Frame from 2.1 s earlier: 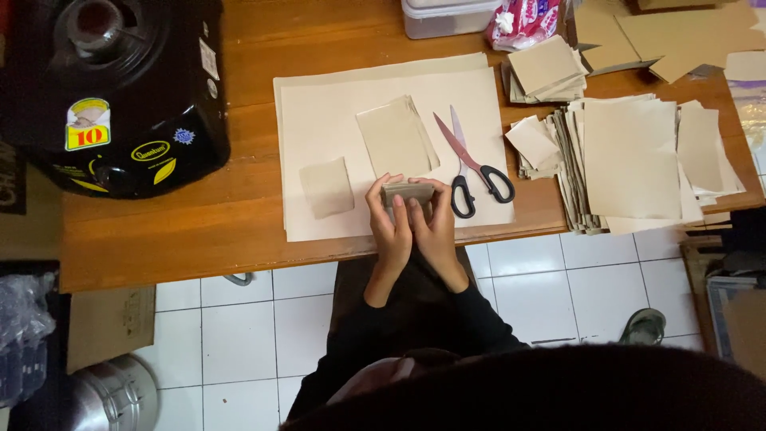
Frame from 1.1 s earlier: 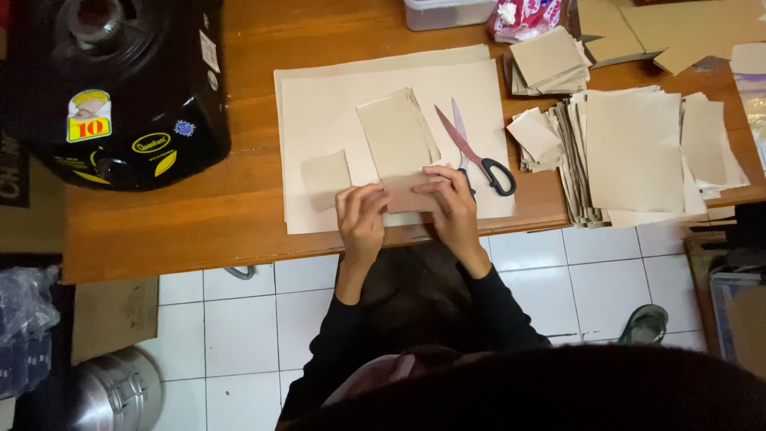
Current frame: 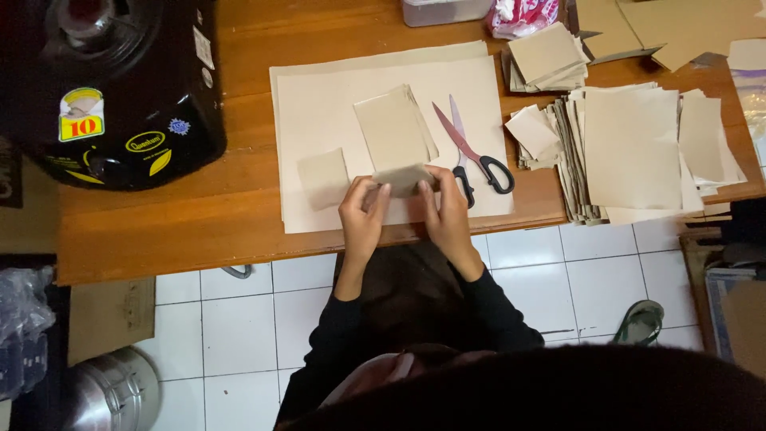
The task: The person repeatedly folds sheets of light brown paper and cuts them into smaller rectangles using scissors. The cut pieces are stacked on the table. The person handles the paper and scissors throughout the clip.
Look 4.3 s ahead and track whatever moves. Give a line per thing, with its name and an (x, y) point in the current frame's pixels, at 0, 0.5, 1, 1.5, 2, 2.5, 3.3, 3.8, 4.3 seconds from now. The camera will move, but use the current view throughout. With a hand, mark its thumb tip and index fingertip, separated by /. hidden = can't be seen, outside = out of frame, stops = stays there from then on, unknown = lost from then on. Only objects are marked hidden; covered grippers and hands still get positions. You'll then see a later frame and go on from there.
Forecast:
small stack of light brown paper pieces: (402, 181) (400, 172) (405, 178) (406, 207) (406, 202) (404, 201) (405, 202) (413, 197) (410, 196)
left hand: (386, 184)/(388, 188) (379, 180)/(380, 173) (382, 176)/(391, 173) (383, 223)/(397, 221) (391, 212)/(391, 215) (389, 215)/(396, 205) (393, 214)/(395, 210) (396, 213)/(394, 199) (392, 210)/(398, 192)
right hand: (423, 183)/(420, 172) (415, 177)/(424, 154) (423, 179)/(422, 171) (432, 219)/(422, 218) (425, 206)/(429, 191) (421, 206)/(420, 203) (407, 208)/(423, 191) (414, 209)/(436, 195) (416, 204)/(429, 189)

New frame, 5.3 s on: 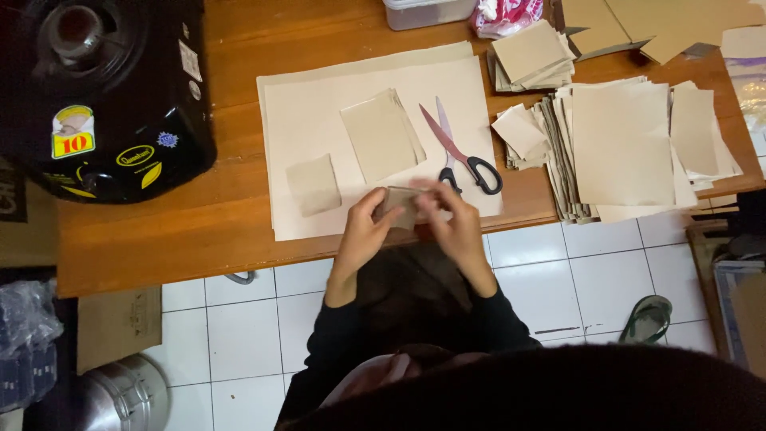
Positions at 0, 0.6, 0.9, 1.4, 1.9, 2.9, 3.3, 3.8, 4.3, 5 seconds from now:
black-handled scissors: (454, 151) (455, 157) (441, 180) (414, 231) (409, 223) (403, 210) (398, 208) (395, 205) (407, 190) (453, 165)
small stack of light brown paper pieces: (402, 205) (384, 173) (361, 163) (360, 157) (372, 169) (377, 173) (373, 172) (375, 172) (387, 181) (368, 175)
left hand: (401, 208)/(391, 212) (389, 173)/(376, 154) (360, 165)/(367, 155) (356, 156)/(366, 147) (374, 173)/(370, 153) (382, 180)/(379, 164) (380, 174)/(378, 157) (381, 176)/(379, 161) (393, 183)/(391, 170) (375, 180)/(366, 165)
right hand: (411, 200)/(416, 186) (448, 196)/(479, 187) (429, 227)/(432, 193) (423, 274)/(422, 271) (423, 259)/(407, 260) (404, 233)/(407, 252) (394, 232)/(407, 257) (390, 225)/(395, 254) (404, 207)/(412, 238) (475, 189)/(485, 183)

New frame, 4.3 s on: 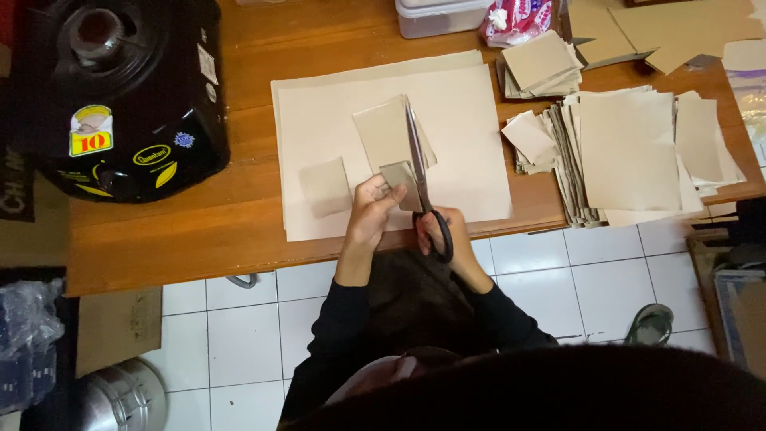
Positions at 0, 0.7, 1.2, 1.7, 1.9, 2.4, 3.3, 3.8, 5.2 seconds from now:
black-handled scissors: (423, 192) (465, 169) (461, 166) stops
small stack of light brown paper pieces: (401, 183) (385, 176) (396, 175) (405, 172) (408, 171) (401, 174) (402, 170) (399, 172) (406, 171)
left hand: (407, 185)/(405, 172) (392, 181)/(383, 167) (408, 178)/(397, 173) (401, 178)/(379, 160) (404, 182)/(390, 159) (412, 180)/(383, 158) (408, 176)/(386, 156) (404, 175)/(380, 156) (401, 170)/(367, 160)
right hand: (420, 208)/(426, 239) (487, 193)/(496, 187) (465, 168)/(477, 162) (414, 184)/(428, 167) (421, 181)/(432, 165) (419, 179)/(424, 180) (421, 175)/(433, 172) (421, 175)/(432, 174) (435, 176)/(448, 174)

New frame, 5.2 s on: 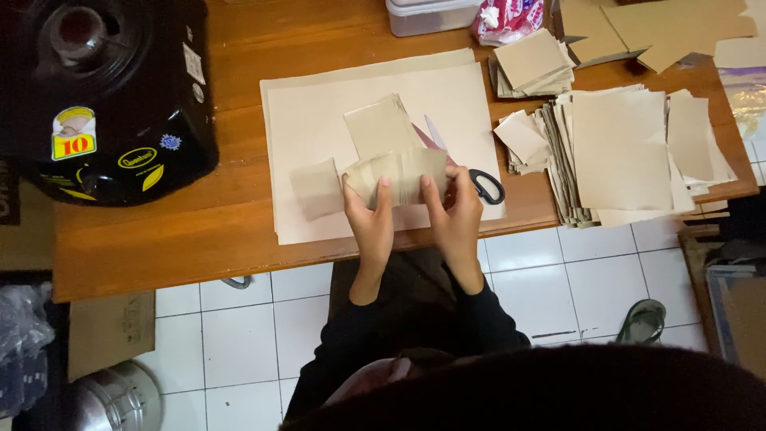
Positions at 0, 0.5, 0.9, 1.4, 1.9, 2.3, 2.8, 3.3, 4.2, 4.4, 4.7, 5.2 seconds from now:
small stack of light brown paper pieces: (396, 175) (392, 174) (389, 174) (392, 177) (394, 189) (396, 194) (398, 195) (514, 152) (530, 138) (528, 144) (519, 147) (519, 147)
left hand: (391, 174)/(357, 163) (394, 177)/(369, 159) (393, 178)/(371, 159) (391, 168)/(370, 158) (387, 188)/(375, 168) (381, 199)/(373, 171) (385, 194)/(382, 175) (472, 174)/(468, 149) (522, 129)/(506, 117) (512, 137)/(498, 115) (352, 169)/(330, 148) (289, 198)/(276, 182)
right hand: (426, 180)/(439, 177) (422, 175)/(434, 176) (412, 180)/(425, 164) (398, 186)/(411, 168) (404, 195)/(409, 188) (401, 205)/(402, 186) (406, 200)/(405, 191) (533, 170)/(535, 150) (533, 144)/(551, 130) (541, 137)/(556, 125) (407, 176)/(409, 160) (331, 184)/(339, 168)

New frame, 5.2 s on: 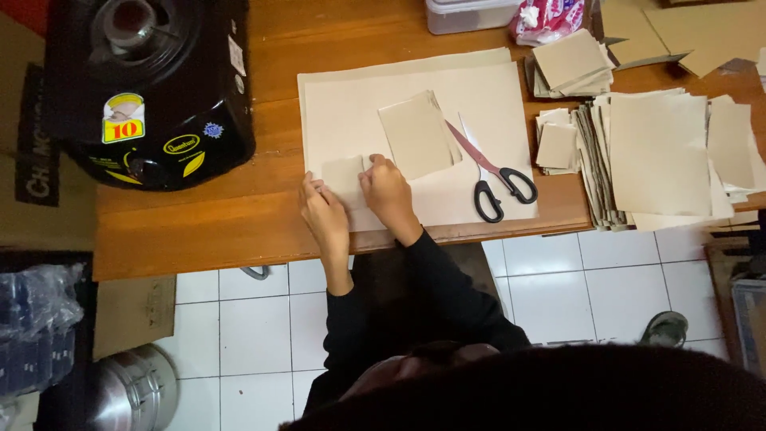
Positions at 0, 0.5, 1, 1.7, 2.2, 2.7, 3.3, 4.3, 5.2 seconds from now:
thin bunch of light brown paper sheets: (342, 180) (341, 171) (414, 170) (433, 181) (421, 183) (426, 159) (425, 167) (413, 169) (431, 159)
left hand: (323, 188)/(310, 173) (330, 188)/(313, 171) (393, 176)/(389, 169) (410, 182)/(409, 177) (396, 181)/(395, 174) (403, 180)/(408, 172) (405, 174)/(412, 162) (401, 179)/(409, 172) (420, 166)/(420, 162)
right hand: (363, 176)/(372, 161) (360, 172)/(356, 158) (440, 171)/(442, 158) (452, 184)/(457, 173) (435, 184)/(445, 167) (453, 170)/(463, 155) (444, 181)/(442, 173) (425, 189)/(418, 182) (492, 200)/(529, 177)

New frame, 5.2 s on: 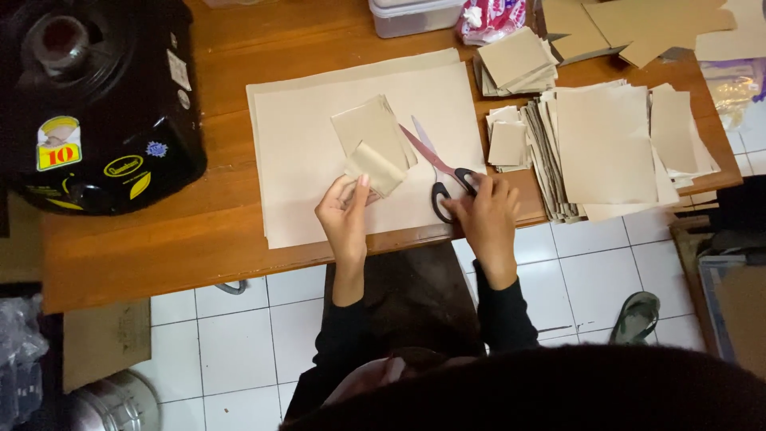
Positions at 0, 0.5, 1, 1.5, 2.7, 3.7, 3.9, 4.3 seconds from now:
black-handled scissors: (439, 164) (446, 169) (411, 223) (397, 239) (395, 217) (392, 188) (423, 181) (451, 163)
thin bunch of light brown paper sheets: (376, 169) (377, 166) (340, 164) (342, 171) (357, 178) (373, 191) (357, 177) (351, 172)
left hand: (365, 177)/(367, 171) (367, 174)/(369, 164) (331, 176)/(336, 164) (334, 180)/(337, 166) (347, 183)/(351, 183) (368, 190)/(370, 194) (347, 183)/(350, 185) (340, 180)/(341, 174)
right hand: (444, 204)/(477, 179) (451, 203)/(472, 197) (391, 278)/(399, 254) (417, 277)/(410, 285) (407, 251)/(417, 266) (395, 212)/(407, 238) (406, 201)/(420, 207) (456, 198)/(479, 190)

